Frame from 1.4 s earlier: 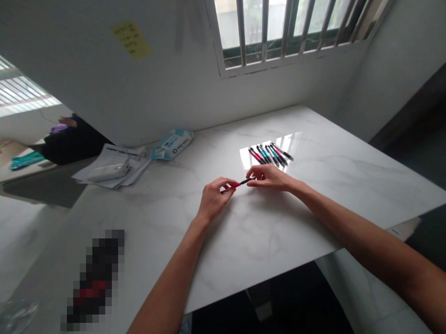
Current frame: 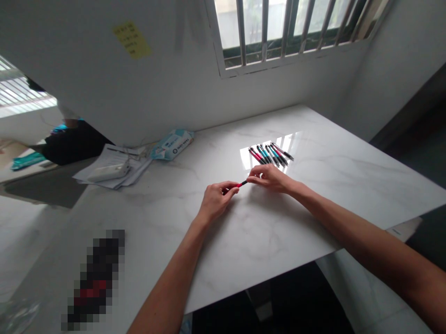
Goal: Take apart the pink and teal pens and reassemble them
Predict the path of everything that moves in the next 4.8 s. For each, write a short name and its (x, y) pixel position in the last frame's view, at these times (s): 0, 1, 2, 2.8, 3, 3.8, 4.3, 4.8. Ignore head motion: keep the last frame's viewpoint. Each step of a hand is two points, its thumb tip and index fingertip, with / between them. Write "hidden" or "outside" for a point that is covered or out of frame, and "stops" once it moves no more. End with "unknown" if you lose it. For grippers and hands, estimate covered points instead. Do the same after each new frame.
pink pen with black grip: (239, 186) (234, 188) (278, 149) stops
pink pen barrel with black clicker: (257, 157) (257, 157) (257, 157) (251, 160) (250, 156) (223, 178) (224, 180) (218, 181)
left hand: (238, 188)/(241, 187) (233, 181)/(231, 178) (214, 176)/(215, 173) (219, 179)/(220, 174) (220, 180)/(223, 175) (225, 179)/(227, 178) (230, 180)/(232, 182) (221, 176)/(228, 180)
right hand: (247, 181)/(250, 183) (242, 187)/(244, 186) (285, 149)/(286, 149) (266, 164)/(267, 164) (263, 153)/(263, 154) (221, 170)/(234, 182) (222, 169)/(236, 180) (218, 174)/(220, 175)

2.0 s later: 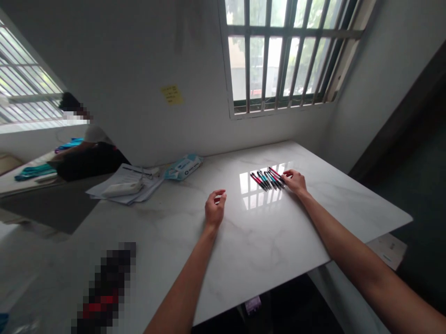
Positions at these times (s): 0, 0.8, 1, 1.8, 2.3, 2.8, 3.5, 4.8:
pink pen barrel with black clicker: (259, 182) (255, 182) (255, 179) (233, 196) (234, 197) (230, 198) (222, 194) (217, 205)
left hand: (225, 193)/(225, 191) (228, 197)/(230, 192) (230, 198)/(232, 193) (235, 196)/(236, 196) (239, 197)/(239, 199) (232, 194)/(236, 198) (222, 193)/(227, 191) (219, 204)/(220, 209)
right hand: (283, 175)/(283, 175) (268, 186)/(268, 186) (265, 177)/(265, 177) (232, 189)/(241, 200) (234, 187)/(243, 198) (232, 191)/(231, 193) (240, 194)/(234, 190) (254, 176)/(261, 165)

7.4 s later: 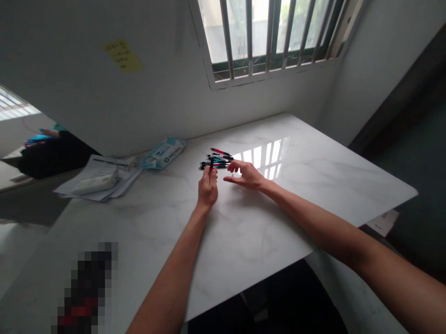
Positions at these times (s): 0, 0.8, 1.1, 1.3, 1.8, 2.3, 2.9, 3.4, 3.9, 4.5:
black pen grip section: hidden (225, 170) (223, 171) (227, 171) (225, 170) (225, 172) (226, 169) (223, 170) (230, 158) (239, 172)
thin ink refill: hidden hidden hidden hidden hidden hidden hidden hidden (230, 172) (217, 170)
right hand: (224, 179)/(229, 173) (223, 176)/(232, 177) (222, 177)/(225, 176) (222, 178)/(221, 169) (224, 179)/(221, 162) (224, 178)/(221, 163) (225, 178)/(222, 163) (225, 176)/(221, 163) (230, 163)/(230, 150) (240, 176)/(237, 170)

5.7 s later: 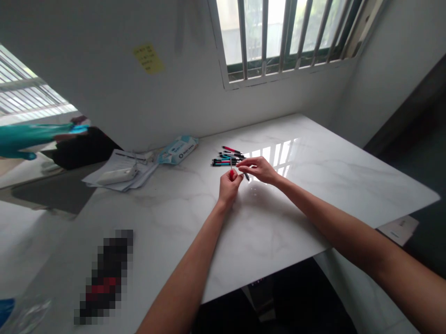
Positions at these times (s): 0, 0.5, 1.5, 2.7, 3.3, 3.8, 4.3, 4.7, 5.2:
pink pen barrel with black clicker: (232, 174) (226, 171) (229, 176) (236, 177) (234, 161) (233, 160) (249, 163) (250, 165) (254, 156)
thin ink refill: (236, 168) (248, 168) (255, 174) hidden hidden (251, 184) stops
left hand: (244, 175)/(234, 181) (238, 169)/(234, 170) (238, 177)/(236, 178) (243, 176)/(242, 179) (232, 158)/(240, 160) (233, 159)/(230, 160) (247, 168)/(243, 168) (250, 171)/(245, 172) (245, 169)/(241, 167)
right hand: (239, 168)/(237, 168) (243, 161)/(242, 161) (256, 170)/(252, 171) (249, 175)/(248, 175) (239, 177)/(242, 175) (244, 166)/(244, 165) (253, 155)/(250, 157) (253, 156)/(250, 157) (258, 155)/(258, 157)

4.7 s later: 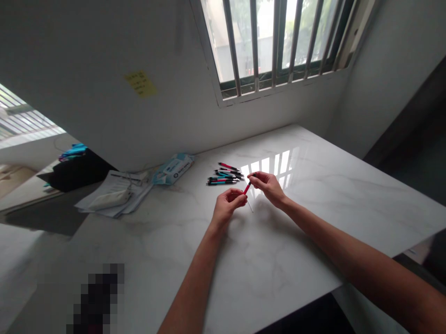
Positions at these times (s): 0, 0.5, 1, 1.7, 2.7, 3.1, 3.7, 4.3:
pink pen barrel with black clicker: (247, 187) (252, 177) (252, 189) (249, 196) stops
pink and black retractable pen: hidden hidden hidden hidden (237, 173) (239, 190) (241, 194) (232, 195)
left hand: (248, 195)/(243, 194) (242, 192)/(239, 189) (244, 203)/(246, 203) (243, 202)/(243, 200) (220, 199)/(220, 207) (238, 198)/(236, 186) (245, 196)/(246, 197) (231, 191)/(234, 186)
right hand: (250, 178)/(248, 178) (256, 176)/(256, 177) (254, 190)/(256, 192) (250, 196)/(249, 195) (239, 172)/(238, 171) (242, 184)/(244, 190) (246, 192)/(247, 187) (257, 184)/(251, 179)

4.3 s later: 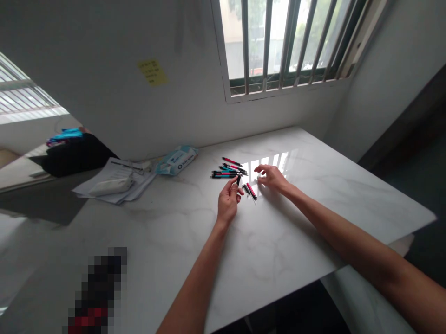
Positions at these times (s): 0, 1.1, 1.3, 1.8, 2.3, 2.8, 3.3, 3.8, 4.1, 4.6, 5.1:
pink and black retractable pen: (237, 186) (250, 192) (249, 193) (249, 193) (250, 193) (251, 197) (246, 195) (242, 194) (239, 193) (247, 192) (231, 190)
black pen grip section: (239, 179) (253, 180) (251, 181) (251, 181) (253, 180) (269, 158) (266, 174) (264, 179) (261, 181) hidden hidden
thin ink refill: hidden hidden hidden hidden hidden (254, 182) (245, 180) (242, 179) (239, 177) (248, 177) (245, 185)
left hand: (237, 182)/(239, 178) (253, 192)/(254, 197) (254, 192)/(253, 197) (255, 191)/(254, 196) (255, 192)/(252, 198) (258, 195)/(253, 200) (252, 191)/(247, 197) (248, 188)/(244, 196) (244, 185)/(242, 195) (252, 188)/(252, 196) (246, 185)/(242, 182)
right hand: (259, 179)/(254, 174) (250, 188)/(247, 179) (252, 187)/(247, 177) (252, 187)/(248, 174) (251, 189)/(245, 174) (270, 161)/(269, 150) (263, 178)/(262, 175) (267, 185)/(258, 171) (265, 188)/(256, 170) (250, 180)/(248, 180) (245, 192)/(245, 192)

